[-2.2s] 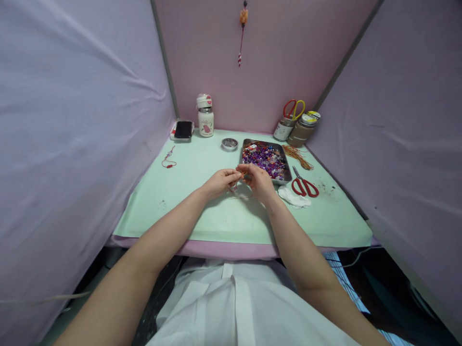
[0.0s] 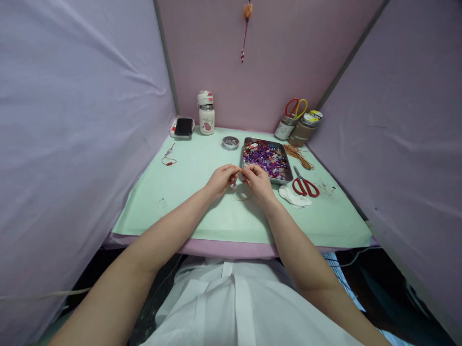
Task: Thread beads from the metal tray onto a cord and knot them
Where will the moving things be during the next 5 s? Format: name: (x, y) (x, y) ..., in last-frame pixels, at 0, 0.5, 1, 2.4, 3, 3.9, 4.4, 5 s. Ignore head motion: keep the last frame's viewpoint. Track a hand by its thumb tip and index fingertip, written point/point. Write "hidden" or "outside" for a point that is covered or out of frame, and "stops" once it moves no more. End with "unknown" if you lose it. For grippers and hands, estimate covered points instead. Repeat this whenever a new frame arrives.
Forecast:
left hand: (240, 169)/(240, 172) (241, 172)/(237, 176) (243, 173)/(239, 173) (237, 185)/(239, 185) (240, 172)/(238, 173) (241, 172)/(238, 173) (243, 173)/(240, 174) (241, 170)/(237, 171)
right hand: (243, 167)/(245, 172) (242, 169)/(246, 173) (241, 171)/(243, 173) (237, 178)/(233, 182) (245, 169)/(243, 172) (243, 171)/(247, 168) (243, 171)/(247, 166) (250, 165)/(249, 165)

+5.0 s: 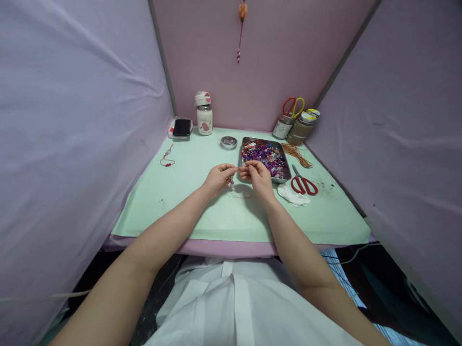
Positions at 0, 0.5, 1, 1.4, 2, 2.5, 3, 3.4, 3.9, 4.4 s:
left hand: (239, 169)/(236, 171) (239, 170)/(236, 173) (239, 170)/(237, 174) (237, 170)/(234, 173) (242, 170)/(239, 174) (242, 172)/(239, 173) (238, 169)/(234, 170) (241, 171)/(237, 172) (244, 177)/(241, 175) (244, 175)/(242, 178)
right hand: (248, 164)/(247, 164) (240, 171)/(239, 172) (242, 170)/(241, 173) (241, 172)/(236, 172) (242, 173)/(244, 174) (239, 177)/(243, 176) (241, 170)/(243, 174) (241, 168)/(244, 171) (246, 168)/(247, 170) (246, 169)/(246, 171)

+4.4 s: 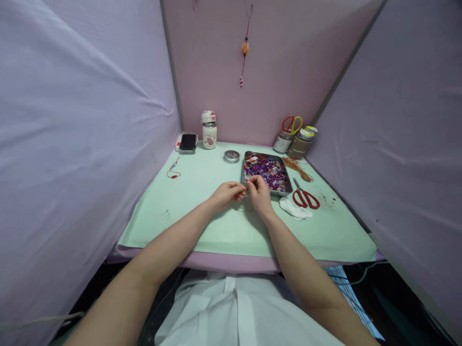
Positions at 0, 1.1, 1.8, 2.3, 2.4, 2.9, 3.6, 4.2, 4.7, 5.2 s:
left hand: (247, 187)/(245, 191) (241, 181)/(239, 183) (241, 184)/(242, 186) (242, 185)/(243, 187) (242, 185)/(243, 187) (242, 184)/(242, 187) (242, 186)/(243, 188) (246, 185)/(243, 187) (245, 184)/(243, 187) (248, 190)/(246, 193)

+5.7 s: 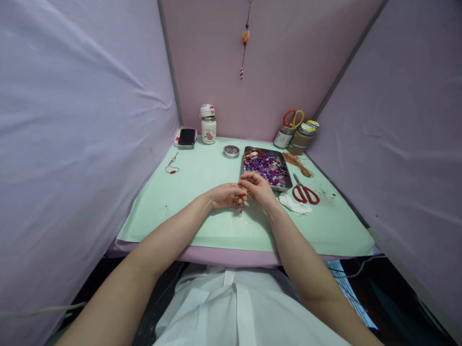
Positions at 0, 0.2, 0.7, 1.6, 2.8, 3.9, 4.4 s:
thin cord with beads: (240, 204) (239, 199) (237, 194) stops
left hand: (248, 193)/(245, 195) (247, 185)/(243, 186) (245, 180)/(243, 182) (244, 181)/(241, 183) (240, 183)/(239, 186) (243, 180)/(241, 182) (244, 181)/(241, 183)
right hand: (241, 181)/(243, 178) (252, 171)/(247, 175) (245, 177)/(249, 182) stops

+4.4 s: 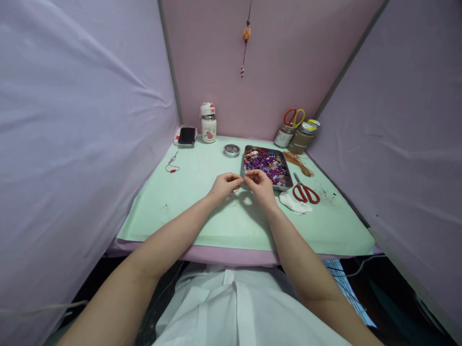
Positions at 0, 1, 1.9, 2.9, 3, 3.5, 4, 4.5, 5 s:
right hand: (245, 177)/(248, 175) (244, 178)/(247, 175) (247, 176)/(250, 175) (244, 180)/(249, 174) (245, 178)/(249, 174) (244, 178)/(243, 179) (246, 180)/(248, 180) (241, 181)/(245, 184) (246, 174)/(245, 180)

